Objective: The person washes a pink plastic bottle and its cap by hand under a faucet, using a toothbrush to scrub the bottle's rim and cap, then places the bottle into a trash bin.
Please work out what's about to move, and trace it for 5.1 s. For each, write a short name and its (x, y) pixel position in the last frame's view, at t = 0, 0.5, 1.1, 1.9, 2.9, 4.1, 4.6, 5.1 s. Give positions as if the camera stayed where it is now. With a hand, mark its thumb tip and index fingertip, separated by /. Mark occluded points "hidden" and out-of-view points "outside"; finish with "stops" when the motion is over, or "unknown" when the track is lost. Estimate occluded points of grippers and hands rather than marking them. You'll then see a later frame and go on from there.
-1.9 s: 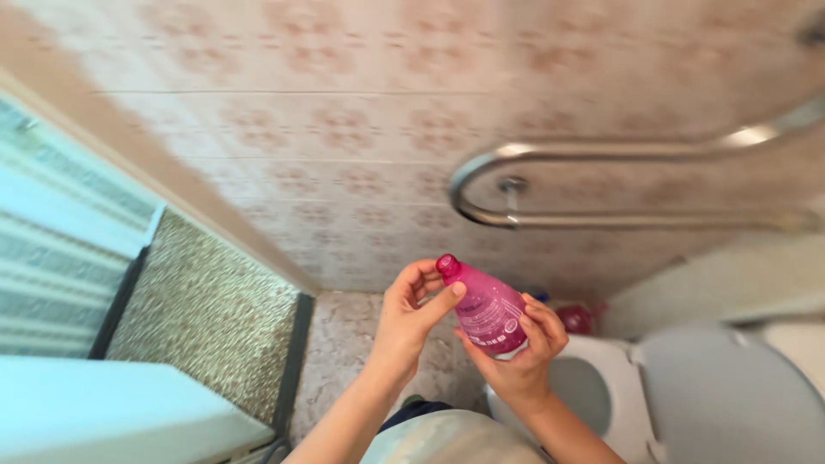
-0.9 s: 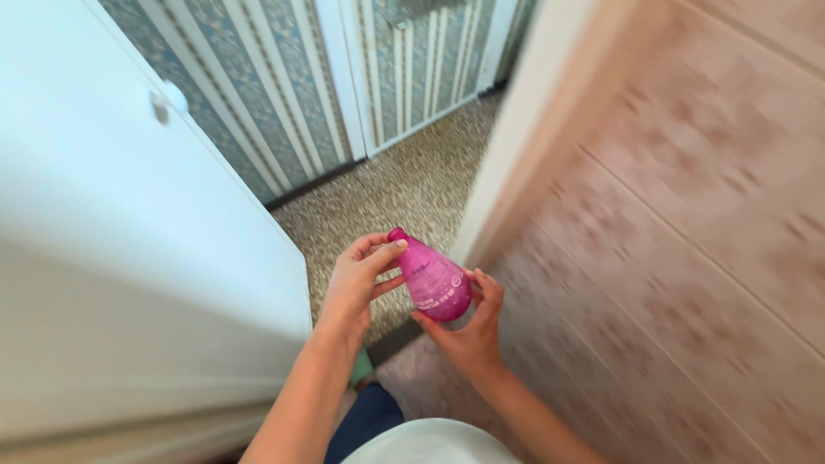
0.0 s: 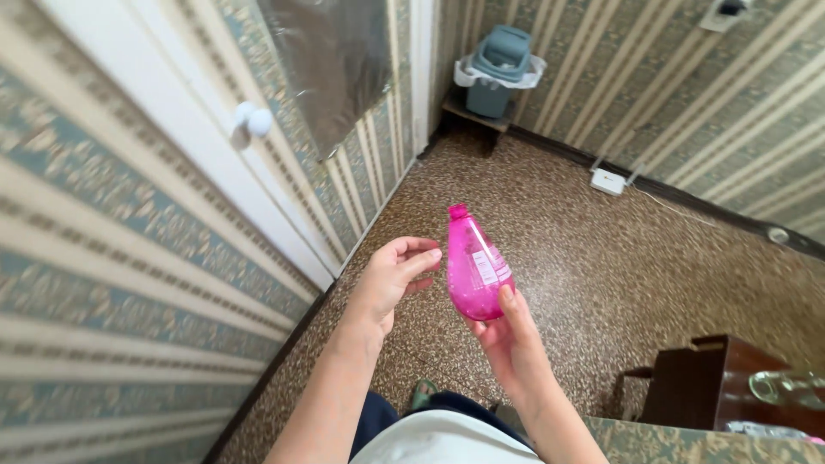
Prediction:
pink plastic bottle: (477, 268) (418, 117) (479, 31) (518, 18) (499, 35) outside hidden hidden
left hand: (436, 254)/(436, 248) (412, 139)/(419, 144) (423, 45)/(430, 51) (463, 6)/(467, 13) (459, 36)/(461, 47) (603, 117)/(600, 125) (544, 337)/(538, 343) outside
right hand: (507, 289)/(490, 272) (460, 175)/(456, 173) (514, 91)/(504, 107) (513, 52)/(537, 54) (494, 65)/(509, 72) (572, 184)/(571, 189) (489, 382)/(494, 392) outside

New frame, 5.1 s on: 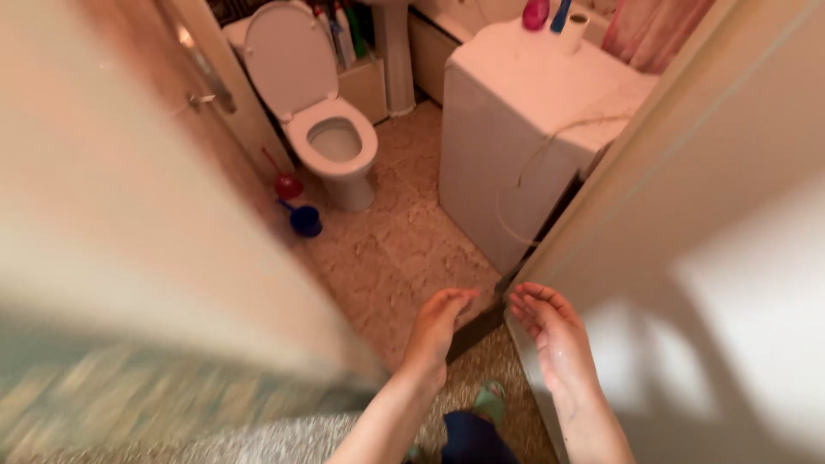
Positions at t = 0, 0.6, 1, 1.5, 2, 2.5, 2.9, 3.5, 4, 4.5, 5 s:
left hand: (463, 298)/(473, 294) (454, 137)/(454, 150) (411, 56)/(407, 58) outside outside outside outside outside outside outside outside
right hand: (534, 300)/(527, 288) (507, 113)/(503, 118) (448, 36)/(447, 39) outside outside outside outside outside outside outside outside

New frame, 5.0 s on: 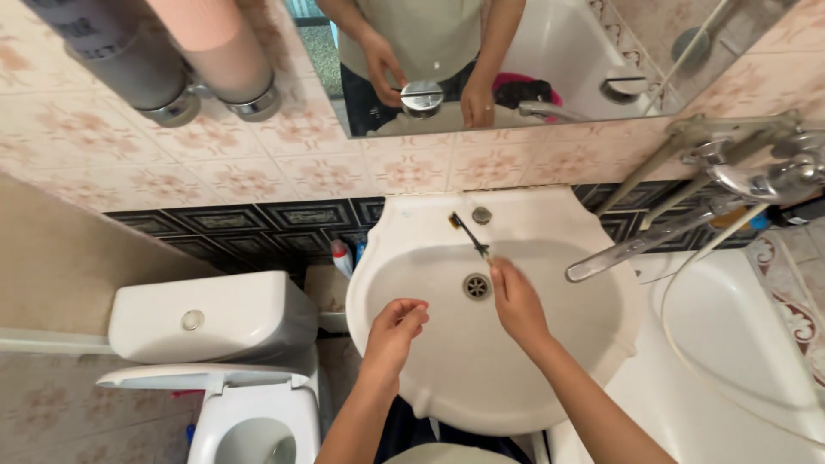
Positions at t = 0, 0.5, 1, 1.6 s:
black and cream toothbrush: (480, 247) (452, 203) (455, 153) (433, 181)
left hand: (422, 310)/(427, 310) (401, 312)/(407, 311) (395, 322)/(400, 320) (396, 320)/(403, 319)
right hand: (492, 271)/(491, 262) (464, 210)/(472, 205) (469, 171)/(468, 157) (448, 190)/(442, 179)

